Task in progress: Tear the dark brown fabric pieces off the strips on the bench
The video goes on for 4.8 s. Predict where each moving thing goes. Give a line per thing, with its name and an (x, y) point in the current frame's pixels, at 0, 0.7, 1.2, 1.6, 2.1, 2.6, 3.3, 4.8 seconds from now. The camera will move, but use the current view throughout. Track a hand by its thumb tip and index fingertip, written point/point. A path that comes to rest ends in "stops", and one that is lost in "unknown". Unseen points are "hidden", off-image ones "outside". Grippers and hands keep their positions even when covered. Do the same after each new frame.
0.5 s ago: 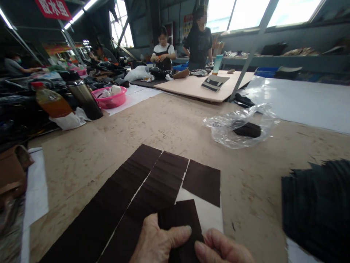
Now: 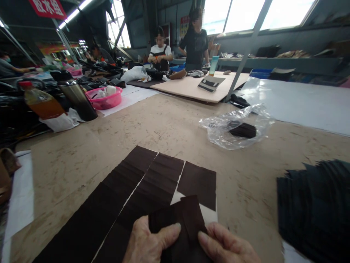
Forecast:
bunch of dark brown fabric pieces: (172, 226) (184, 224) (185, 220) (185, 218) (185, 219) (186, 218) (186, 217) (172, 228)
dark brown fabric piece: (190, 225) (195, 202) (196, 199) stops
left hand: (180, 221)/(179, 221) (178, 228)/(182, 192) (179, 221)/(180, 188) (180, 221)/(181, 186) (180, 220)/(180, 186) (175, 219)/(179, 188) (178, 217)/(180, 187) (188, 217)/(180, 229)

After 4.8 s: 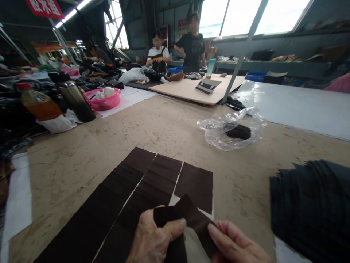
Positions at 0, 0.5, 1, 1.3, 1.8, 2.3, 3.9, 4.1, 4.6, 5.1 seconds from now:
bunch of dark brown fabric pieces: (171, 226) (169, 226) (176, 221) (179, 218) (182, 215) (179, 221) (176, 228) (178, 220) (183, 219) (183, 220)
dark brown fabric piece: (197, 221) (193, 206) (190, 203) (194, 204) (194, 203) stops
left hand: (186, 216)/(178, 228) (176, 229)/(178, 211) unknown

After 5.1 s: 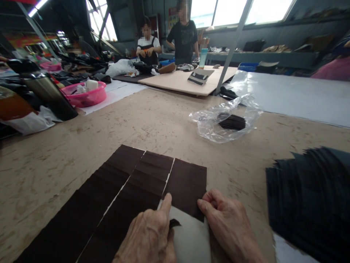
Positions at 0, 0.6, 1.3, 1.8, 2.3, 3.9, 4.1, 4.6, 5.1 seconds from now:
bunch of dark brown fabric pieces: (174, 224) (170, 215) (173, 220) (174, 220) (173, 220) (165, 239) (164, 240) (155, 228) (156, 246)
dark brown fabric piece: hidden hidden hidden hidden hidden (170, 256) (170, 256) (180, 237) (182, 225)
left hand: (164, 225)/(166, 196) (162, 221)/(166, 195) (165, 226)/(170, 194) (168, 229)/(172, 195) (167, 227)/(171, 196) (182, 216)/(176, 218) (179, 215)/(175, 220) (177, 216)/(171, 231) (168, 223)/(156, 239)
right hand: (203, 199)/(206, 209) (220, 198)/(219, 204) (205, 204)/(205, 204) (204, 201)/(207, 209) (203, 197)/(204, 194) unknown

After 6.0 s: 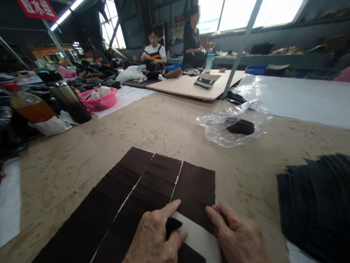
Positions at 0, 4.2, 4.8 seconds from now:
bunch of dark brown fabric pieces: (178, 237) (172, 250) hidden
dark brown fabric piece: hidden (194, 258) (193, 233)
left hand: (179, 231)/(181, 205) (194, 249)/outside unknown

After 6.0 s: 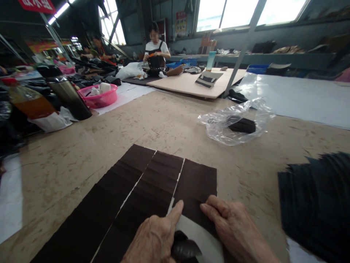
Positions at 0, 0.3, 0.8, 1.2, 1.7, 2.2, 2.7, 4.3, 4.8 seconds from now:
left hand: (174, 241)/(180, 198) (168, 243)/(180, 201) (166, 249)/(178, 203) (162, 246)/(176, 203) (166, 245)/(176, 204) (167, 250)/(179, 202) (168, 254)/(179, 202) unknown
right hand: (205, 204)/(217, 222) (204, 204)/(215, 222) (219, 209)/(220, 222) (220, 211)/(222, 223) (221, 212)/(212, 199) (215, 212)/(213, 212) (213, 209)/(215, 214) (209, 208)/(210, 217) (210, 208)/(211, 219)

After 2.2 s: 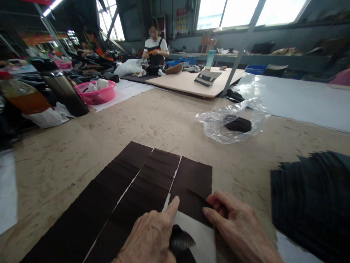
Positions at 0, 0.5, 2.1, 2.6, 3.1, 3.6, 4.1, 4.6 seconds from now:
right hand: (209, 207)/(208, 207) (207, 204)/(209, 209) (203, 203)/(204, 212) (204, 203)/(205, 214) (208, 204)/(211, 206) (215, 208)/(212, 198) unknown

